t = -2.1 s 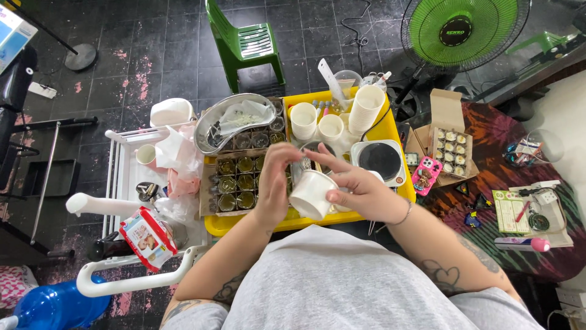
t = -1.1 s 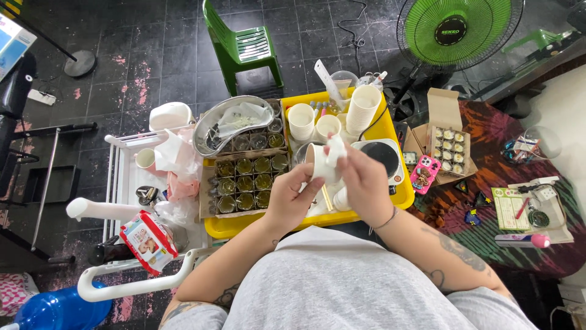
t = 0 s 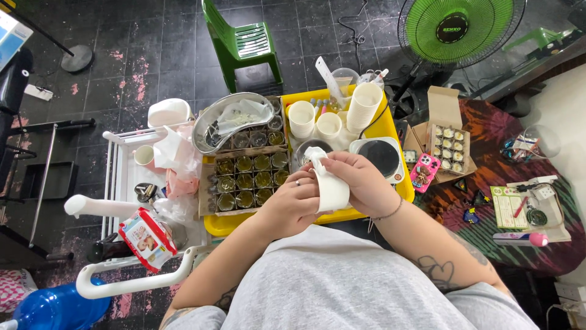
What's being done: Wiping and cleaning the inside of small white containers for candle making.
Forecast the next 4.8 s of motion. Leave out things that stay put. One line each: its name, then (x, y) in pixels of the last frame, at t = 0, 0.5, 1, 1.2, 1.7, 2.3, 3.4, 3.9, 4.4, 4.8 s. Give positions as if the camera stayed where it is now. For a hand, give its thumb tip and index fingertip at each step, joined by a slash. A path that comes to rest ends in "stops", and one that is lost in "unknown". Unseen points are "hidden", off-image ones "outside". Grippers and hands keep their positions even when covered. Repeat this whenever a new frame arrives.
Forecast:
small white paper cup: (331, 190) (319, 178) (332, 191) (320, 193) (325, 197) (310, 180) (297, 111) stops
crumpled white tissue: (315, 157) (307, 202) (321, 155) (315, 166) (316, 163) (328, 187) (429, 189) (412, 194) (409, 196) (404, 194)
left hand: (328, 213)/(332, 203) (323, 205)/(325, 186) (325, 213)/(322, 209) (329, 214)/(329, 199) (327, 226)/(327, 216) (297, 181)/(315, 171) (305, 122)/(301, 118) (333, 130)/(336, 109) (323, 130)/(331, 111) (324, 136)/(333, 113)
right hand: (327, 159)/(311, 163) (318, 206)/(310, 195) (332, 161)/(314, 164) (325, 178)/(317, 168) (326, 170)/(310, 168) (330, 187)/(330, 179) (430, 190)/(431, 177) (415, 189)/(418, 178) (413, 191)/(410, 181) (407, 189)/(403, 179)

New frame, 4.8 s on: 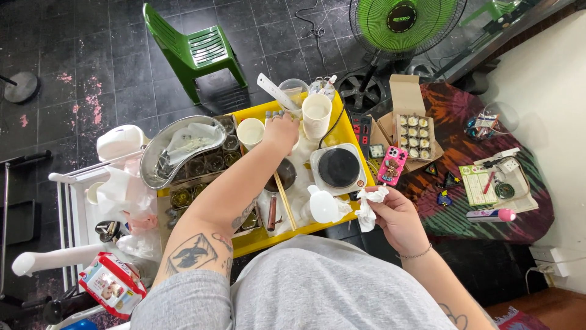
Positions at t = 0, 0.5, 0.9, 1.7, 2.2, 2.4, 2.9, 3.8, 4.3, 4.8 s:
small white paper cup: (293, 140) (308, 136) (309, 189) (306, 229) (285, 202) (275, 202) (289, 195) (284, 191) (295, 182) (294, 206)
crumpled white tissue: (370, 204) (375, 185) (322, 182) (318, 183) (294, 216) (305, 177) (303, 181) (298, 181) (282, 199) (341, 192)
left hand: (288, 150)/(293, 125) (317, 152)/(307, 112) (319, 207)/(314, 153) (304, 249)/(293, 170) (270, 198)/(280, 157) (270, 195)/(265, 155) (266, 183)/(265, 153) (265, 187)/(277, 178) (279, 185)/(283, 185) (270, 186)/(283, 183)
right hand: (372, 199)/(367, 189) (385, 190)/(381, 177) (325, 198)/(323, 193) (331, 194)/(329, 187) (303, 222)/(293, 220) (310, 192)/(309, 177) (308, 195)/(303, 184) (302, 198)/(294, 191) (296, 218)/(277, 212) (336, 204)/(335, 208)

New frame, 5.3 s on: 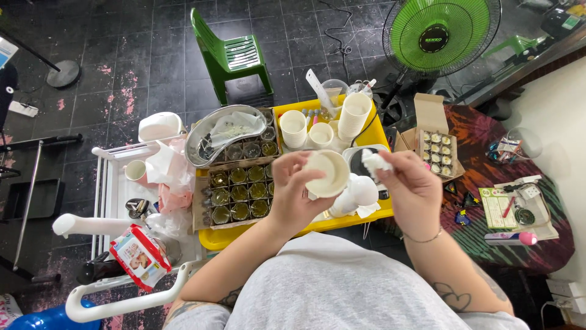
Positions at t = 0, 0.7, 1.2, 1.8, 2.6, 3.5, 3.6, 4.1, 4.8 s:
small white paper cup: (325, 173) (340, 191) (322, 200) (315, 200) (309, 196) (310, 199) (306, 199) (311, 201) (312, 193)
crumpled white tissue: (375, 162) (363, 205) hidden hidden hidden hidden hidden hidden hidden
left hand: (338, 191)/(323, 175) (341, 206)/(338, 190) (334, 225)/(326, 179) (304, 181)/(315, 180) (298, 176)/(313, 176) (304, 169)/(321, 182) (303, 168)/(318, 187) (306, 174)/(318, 185) (301, 171)/(314, 176)
right hand: (379, 174)/(381, 156) (346, 203)/(344, 189) (345, 195)/(338, 188) (323, 198)/(323, 189) (318, 190)/(315, 180) (317, 183)/(311, 171) (315, 186)/(304, 176) (315, 198)/(318, 195) (318, 202)/(319, 196)

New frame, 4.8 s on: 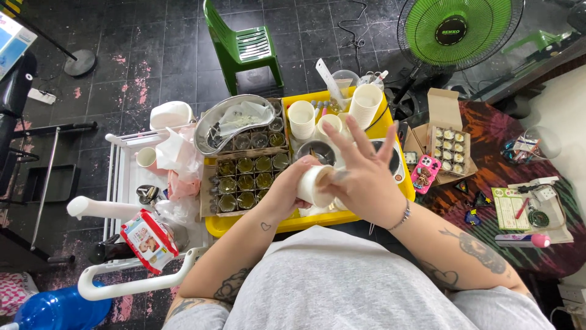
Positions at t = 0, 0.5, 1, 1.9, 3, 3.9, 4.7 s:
small white paper cup: (317, 185) (270, 128) (296, 110) stops
small white paper cup: (329, 126) (329, 126) (329, 126) (329, 126) (329, 126) (329, 126) (342, 122)
crumpled white tissue: hidden (384, 178) (392, 184) (372, 202) (374, 201) (377, 191) (372, 200)
left hand: (307, 162)/(320, 168) (249, 137)/(261, 115) (303, 122)/(298, 118) (327, 128)/(332, 115) (327, 143)/(336, 116) (331, 141)/(337, 113) (340, 138)/(341, 109)
right hand: (323, 193)/(324, 187) (390, 183)/(390, 178) (387, 184)/(390, 173) (380, 202)/(372, 199) (379, 198)/(373, 196) (366, 203)/(367, 194) (369, 202)/(369, 194)

